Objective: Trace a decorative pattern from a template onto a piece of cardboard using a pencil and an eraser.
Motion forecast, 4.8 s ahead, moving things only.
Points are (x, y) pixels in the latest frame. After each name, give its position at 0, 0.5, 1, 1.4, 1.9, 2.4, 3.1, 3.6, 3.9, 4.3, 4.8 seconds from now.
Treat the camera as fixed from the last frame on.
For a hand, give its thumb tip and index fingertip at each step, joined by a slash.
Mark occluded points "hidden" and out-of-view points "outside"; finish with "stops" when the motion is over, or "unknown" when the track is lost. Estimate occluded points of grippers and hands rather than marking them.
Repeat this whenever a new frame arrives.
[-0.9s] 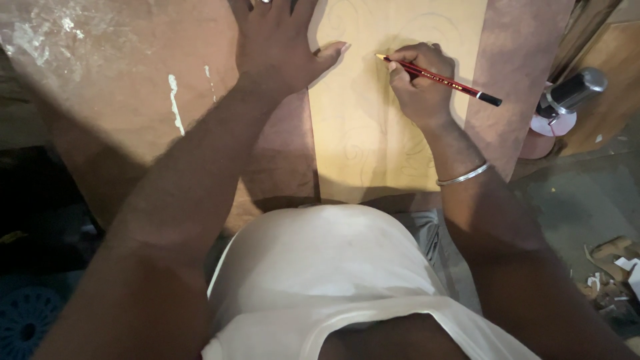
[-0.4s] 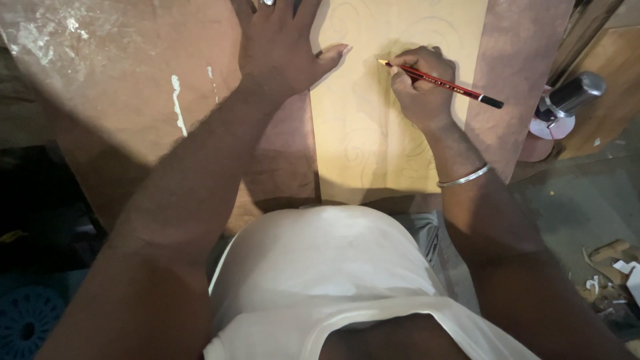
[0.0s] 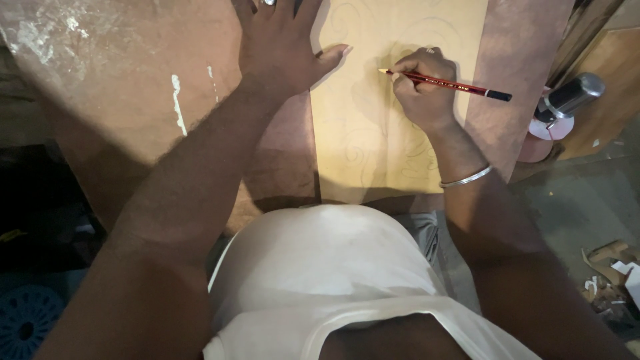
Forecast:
red pencil with black end: (445, 84) (449, 85) (447, 86) (455, 68) (449, 72) (452, 77) (442, 97) (448, 96) (412, 149) (382, 200) (377, 198)
left hand: (338, 50)/outside (338, 49)/outside (340, 50)/outside (342, 52)/outside (342, 51)/outside (340, 51)/outside (339, 52)/outside (338, 51)/outside (342, 52)/outside (339, 73)/(324, 9) (323, 170)/(321, 127)
right hand: (401, 74)/(400, 71) (402, 80)/(399, 79) (398, 84)/(400, 88) (407, 57)/(408, 55) (402, 57)/(404, 57) (405, 65)/(405, 65) (397, 90)/(397, 90) (402, 89)/(400, 87) (381, 133)/(378, 126) (354, 180)/(348, 176) (351, 186)/(346, 176)

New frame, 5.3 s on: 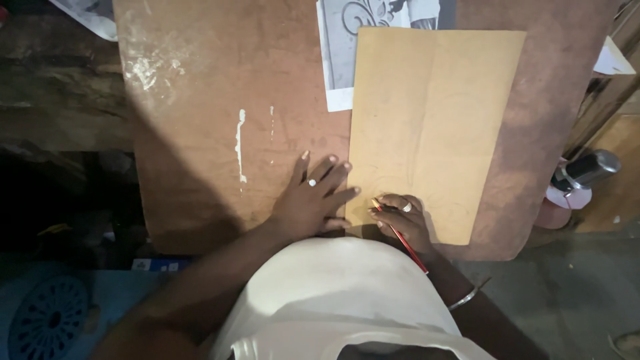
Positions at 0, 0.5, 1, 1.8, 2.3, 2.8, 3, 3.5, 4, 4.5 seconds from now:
red pencil with black end: (402, 239) (401, 240) (404, 238) (404, 240) (409, 243) (413, 245) (411, 243) (408, 248) (402, 238) (392, 213)
tan cardboard sheet: (427, 136) (427, 136) (427, 136) (427, 136) (427, 136) (427, 136) (427, 136) (427, 136) (429, 135) (390, 120)
left hand: (344, 223)/(356, 187) (326, 235)/(341, 227) (327, 232)/(338, 226) (326, 233)/(338, 225) (326, 232)/(338, 223) (324, 225)/(341, 215) (325, 226)/(343, 212) (327, 231)/(343, 215) (333, 226)/(352, 199) (342, 203)/(356, 170)
right hand: (377, 225)/(374, 215) (376, 226)/(375, 214) (377, 223)/(376, 212) (379, 225)/(375, 215) (385, 231)/(376, 221) (390, 234)/(381, 220) (387, 236)/(381, 220) (388, 240)/(380, 223) (382, 230)/(373, 214) (369, 202)/(361, 191)

